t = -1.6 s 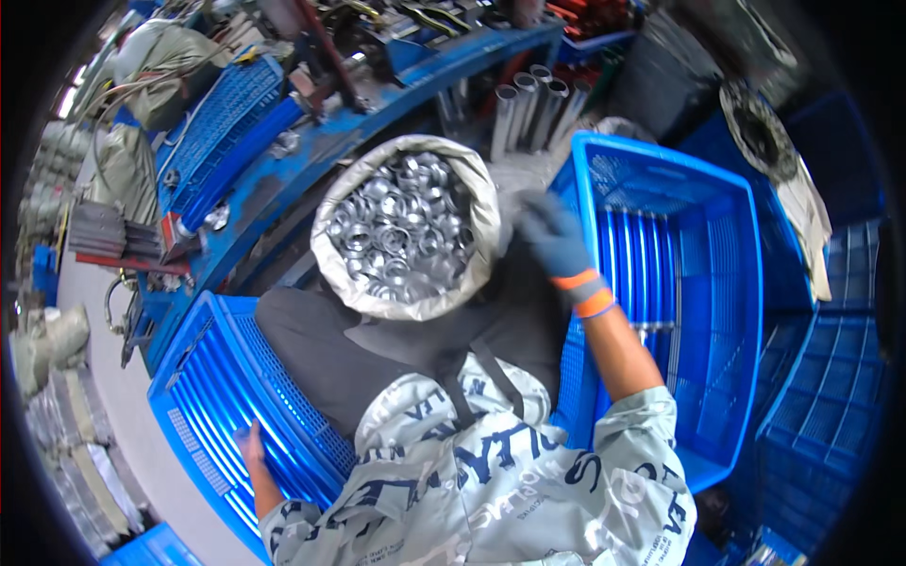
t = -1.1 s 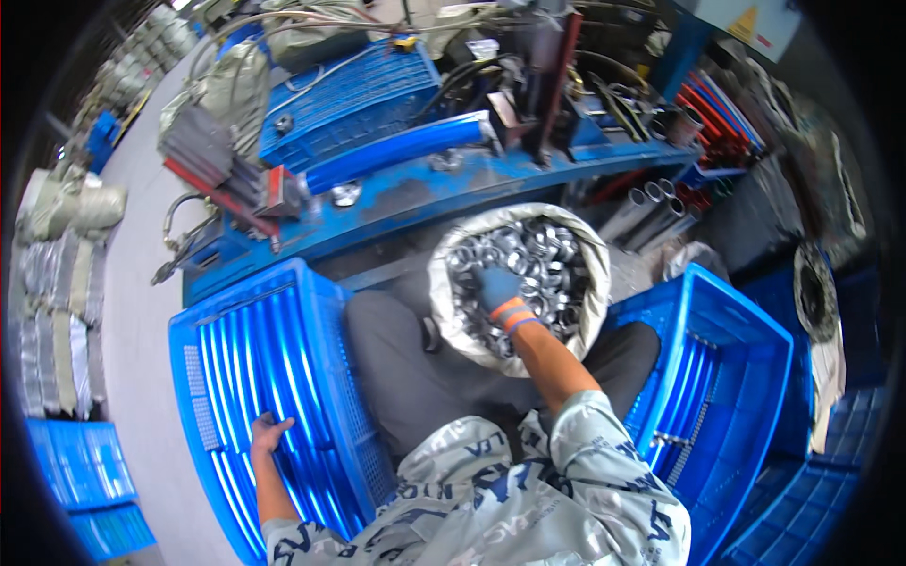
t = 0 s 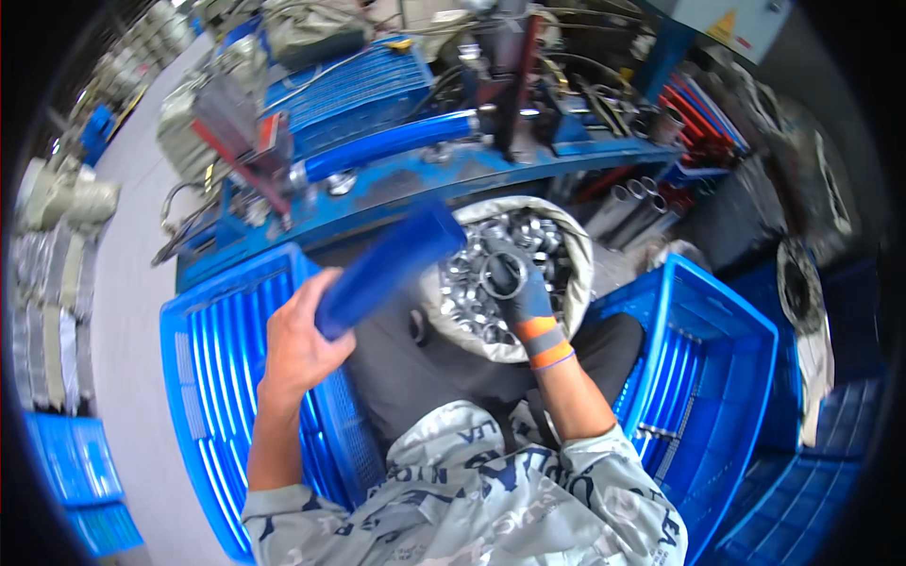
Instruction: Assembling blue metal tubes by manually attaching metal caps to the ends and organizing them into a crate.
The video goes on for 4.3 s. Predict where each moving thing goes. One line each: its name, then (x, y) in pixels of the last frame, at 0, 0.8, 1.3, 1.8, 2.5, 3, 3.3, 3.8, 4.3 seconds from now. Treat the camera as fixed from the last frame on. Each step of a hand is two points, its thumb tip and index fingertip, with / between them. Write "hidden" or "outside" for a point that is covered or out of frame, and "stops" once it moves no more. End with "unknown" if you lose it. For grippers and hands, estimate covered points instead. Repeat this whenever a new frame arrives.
blue metal tube: (386, 143) (386, 143) (386, 143) (386, 143) (386, 143) (399, 136) (400, 13) (756, 364) (658, 477)
blue metal tube: (371, 283) (407, 316) (365, 285) (366, 272) (336, 264) (308, 231) (369, 200) (399, 137) (397, 145)
silver metal ring cap: (501, 275) (502, 283) (415, 244) (240, 316) (229, 334) (223, 310) (258, 244) (297, 175) hidden
silver metal ring cap: hidden hidden hidden (502, 248) (440, 246) (417, 222) (483, 191) (478, 123) hidden
left hand: (349, 326)/(338, 274) (387, 344)/(400, 300) (373, 353)/(353, 303) (313, 299)/(336, 279) (302, 298)/(323, 279) (288, 278)/(310, 262) (364, 219)/(363, 212) (383, 134)/(386, 145) (346, 166)/(349, 167)
right hand: (488, 268)/(489, 243) (506, 296)/(498, 254) (464, 258)/(465, 248) (530, 253)/(501, 236) (456, 265)/(443, 216) (432, 124)/(423, 100) (468, 93)/(481, 34) (726, 404)/(752, 399) (634, 507)/(657, 509)

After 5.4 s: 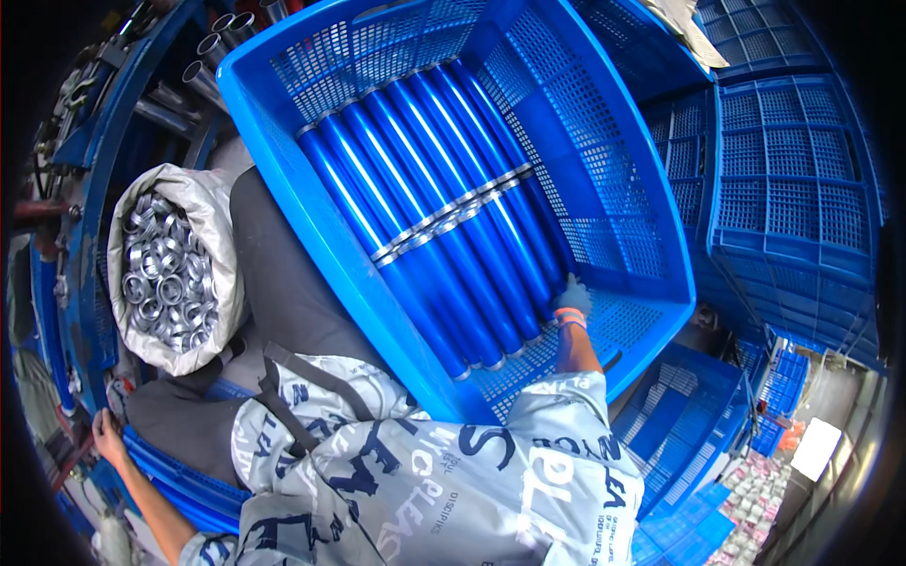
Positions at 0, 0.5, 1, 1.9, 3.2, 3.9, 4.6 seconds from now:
blue metal tube: (544, 241) (551, 227) (530, 228) hidden hidden hidden hidden
blue metal tube: hidden hidden hidden hidden (125, 479) (127, 467) (139, 454)
silver metal ring cap: hidden hidden hidden hidden (146, 304) (118, 360) (134, 352)
left hand: (103, 401)/(104, 401) (97, 403)/(97, 403) (94, 423)/(93, 424) (160, 474)/(153, 483) (149, 497)/(128, 491) (142, 487)/(115, 462) (153, 475)/(125, 449)
right hand: (558, 294)/(576, 269) (540, 289)/(557, 263) (542, 262)/(560, 251) (532, 155)/(531, 151) (149, 303)/(145, 294) (130, 395)/(102, 315) (144, 369)/(122, 333)

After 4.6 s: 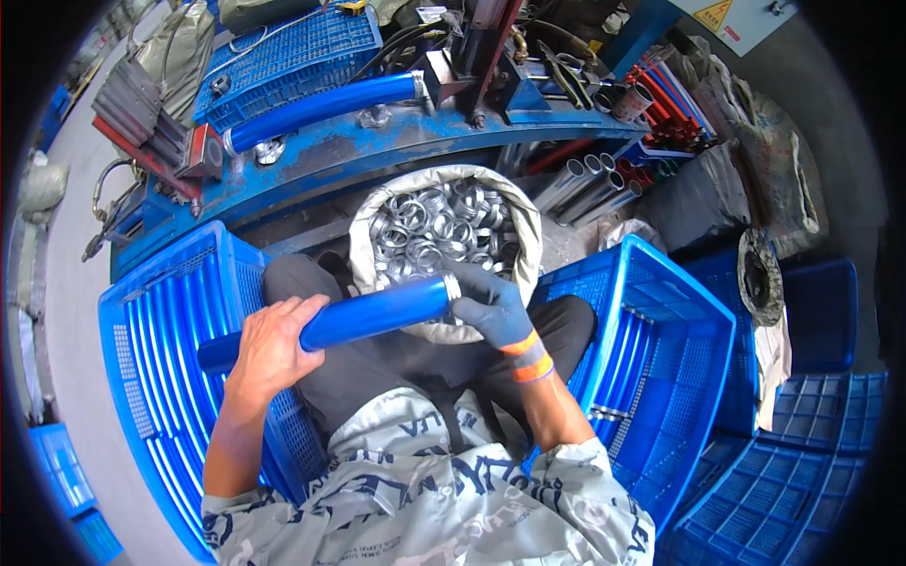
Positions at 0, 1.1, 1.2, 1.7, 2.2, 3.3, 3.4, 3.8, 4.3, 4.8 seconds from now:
blue metal tube: (323, 106) (323, 106) (323, 106) (323, 106) (323, 106) (692, 130) (719, 193) (724, 421) (629, 461) (598, 446)
blue metal tube: (333, 324) (307, 302) (298, 305) (296, 305) (281, 291) (300, 95) (303, 99) (317, 105) (349, 102) (349, 102)
silver metal ring cap: (229, 141) (229, 141) (229, 141) (229, 141) (229, 141) outside (793, 65) (791, 360) (649, 422) (615, 406)
silver metal ring cap: (419, 85) (419, 85) (419, 85) (419, 85) (419, 85) (577, 262) (600, 310) (639, 475) hidden hidden
silver metal ring cap: (452, 291) (177, 331) (168, 341) (155, 337) (154, 326) (201, 143) (203, 143) (218, 146) hidden hidden
silver metal ring cap: hidden (453, 276) (441, 271) (443, 280) (422, 266) (402, 55) (404, 60) (417, 77) hidden hidden
left hand: (316, 348)/(323, 302) (278, 306)/(294, 286) (266, 311)/(283, 288) (266, 311)/(274, 290) (266, 303)/(269, 279) (300, 97)/(308, 106) (304, 96)/(311, 107) (300, 102)/(313, 121) (238, 216)/(239, 220) (260, 280)/(249, 266)
right hand: (453, 313)/(448, 263) (468, 292)/(458, 279) (443, 299)/(449, 257) (437, 315)/(447, 237) (421, 299)/(422, 239) (613, 211)/(638, 178) (641, 266)/(665, 236) (678, 449)/(701, 443) (612, 496)/(630, 495) (583, 467)/(596, 474)

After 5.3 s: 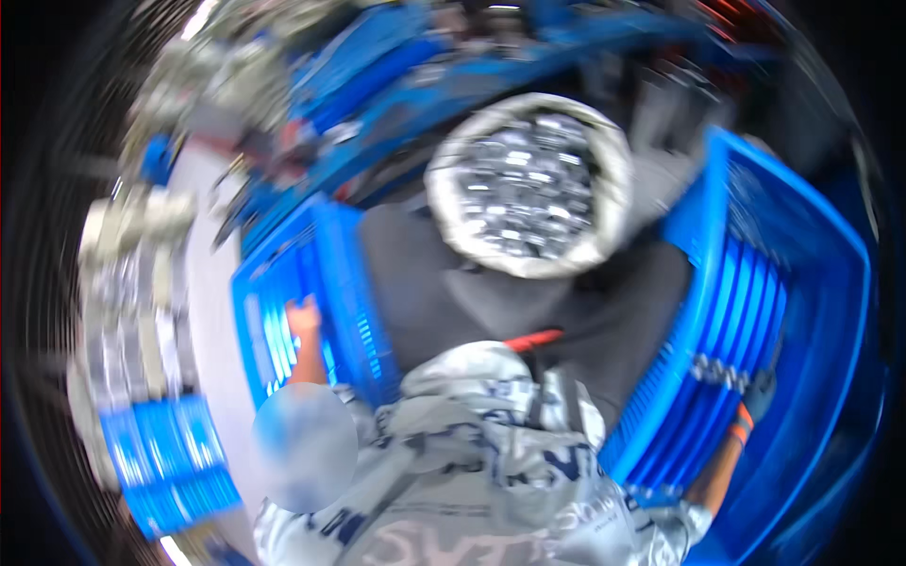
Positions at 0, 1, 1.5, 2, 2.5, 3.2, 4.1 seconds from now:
blue metal tube: hidden (241, 283) (292, 218) (276, 230) (294, 231) (265, 216) (285, 219)
silver metal ring cap: hidden hidden (494, 204) (466, 215) (473, 211) (243, 253) (258, 282)
silver metal ring cap: hidden hidden hidden hidden hidden (540, 232) (466, 219)
left hand: (312, 299)/(300, 299) (309, 287)/(289, 289) (356, 273)/(363, 235) (344, 285)/(350, 243) (359, 281)/(360, 239) (324, 248)/(342, 234) (334, 261)/(349, 247)
right hand: (754, 368)/(760, 358) (553, 219)/(554, 212) (494, 217)/(502, 192) (465, 233)/(479, 173) (485, 216)/(483, 175) (536, 226)/(537, 224) (461, 238)/(474, 188)

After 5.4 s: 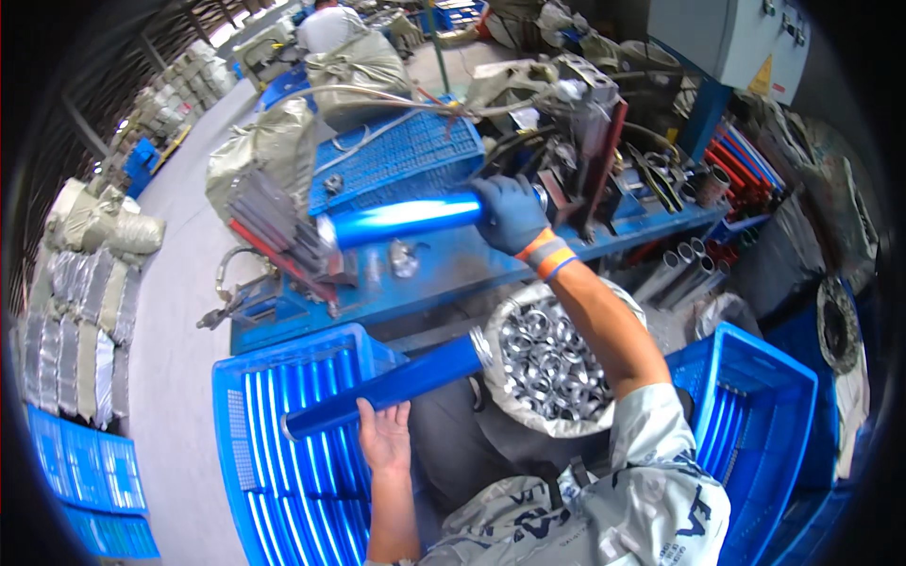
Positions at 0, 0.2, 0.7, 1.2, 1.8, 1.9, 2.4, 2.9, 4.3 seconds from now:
blue metal tube: (418, 216) (672, 131) (778, 323) (801, 471) (615, 523) (612, 519) (608, 516) (611, 513) hidden
blue metal tube: (385, 386) (477, 297) (451, 222) (445, 229) (458, 219) stops
blue metal tube: hidden hidden hidden hidden hidden hidden hidden (307, 413) (391, 352)
silver metal ring cap: (327, 232) (467, 210) (841, 229) (850, 433) (629, 479) (626, 471) hidden hidden hidden
silver metal ring cap: hidden hidden (687, 405) (734, 505) hidden hidden hidden hidden hidden
silver metal ring cap: (286, 426) (365, 311) (361, 251) hidden hidden hidden hidden hidden (376, 247)
silver metal ring cap: (480, 347) (586, 280) (539, 197) hidden hidden hidden hidden hidden (544, 204)
left hand: (364, 400)/(382, 382) (456, 298)/(459, 289) (439, 213)/(443, 222) (426, 225)/(447, 234) (436, 283)/(428, 282) (428, 286)/(420, 284) (335, 333)/(329, 334) (323, 396)/(305, 403) (402, 398)/(379, 368)
right hand: (496, 216)/(489, 183) (630, 240)/(657, 196) (719, 378)/(737, 349) (755, 500)/(772, 492) (597, 559)/(607, 558) (591, 558)/(603, 558) (588, 550)/(594, 558) (588, 549)/(591, 550) (574, 389)/(580, 383)

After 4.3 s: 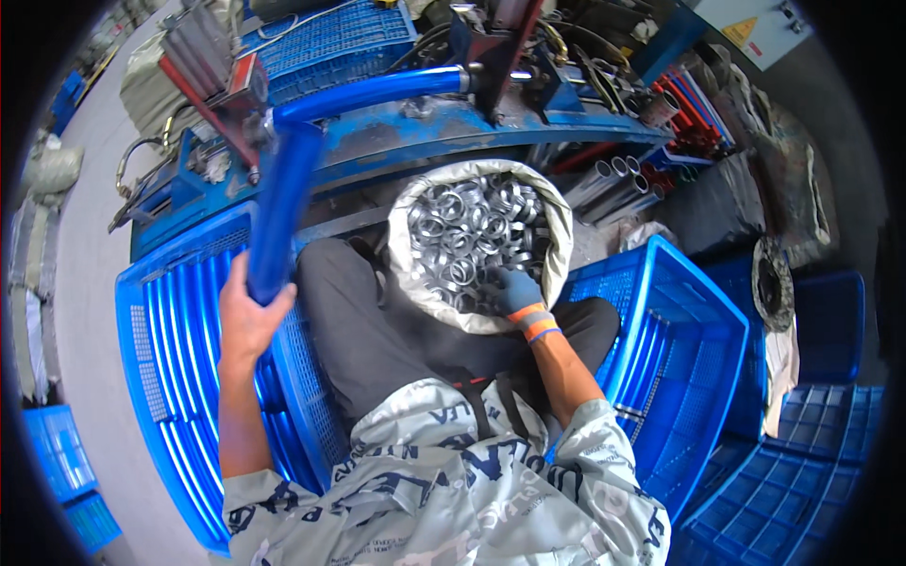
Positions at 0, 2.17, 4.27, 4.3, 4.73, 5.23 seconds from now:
blue metal tube: (368, 92) (368, 92) (356, 91) (363, 92) (609, 6) (707, 195)
blue metal tube: (276, 233) (290, 258) (259, 196) (263, 193) (353, 132) (357, 95)
silver metal ring cap: (270, 120) (270, 120) (261, 107) (269, 106) hidden (757, 87)
silver metal ring cap: (464, 78) (464, 78) (456, 65) (466, 68) (537, 168) (609, 307)
silver metal ring cap: (490, 280) (161, 242) (165, 253) (166, 251) (231, 155) (255, 125)
silver metal ring cap: hidden (468, 204) (347, 152) (352, 151) (481, 116) (455, 76)
left hand: (289, 288)/(263, 255) (264, 253)/(284, 237) (213, 214)/(249, 192) (214, 212)/(250, 190) (335, 127)/(345, 127) (351, 80)/(355, 95)
right hand: (489, 286)/(496, 280) (481, 205)/(465, 188) (386, 89)/(382, 51) (392, 88)/(386, 52) (546, 67)/(567, 42) (669, 246)/(669, 230)

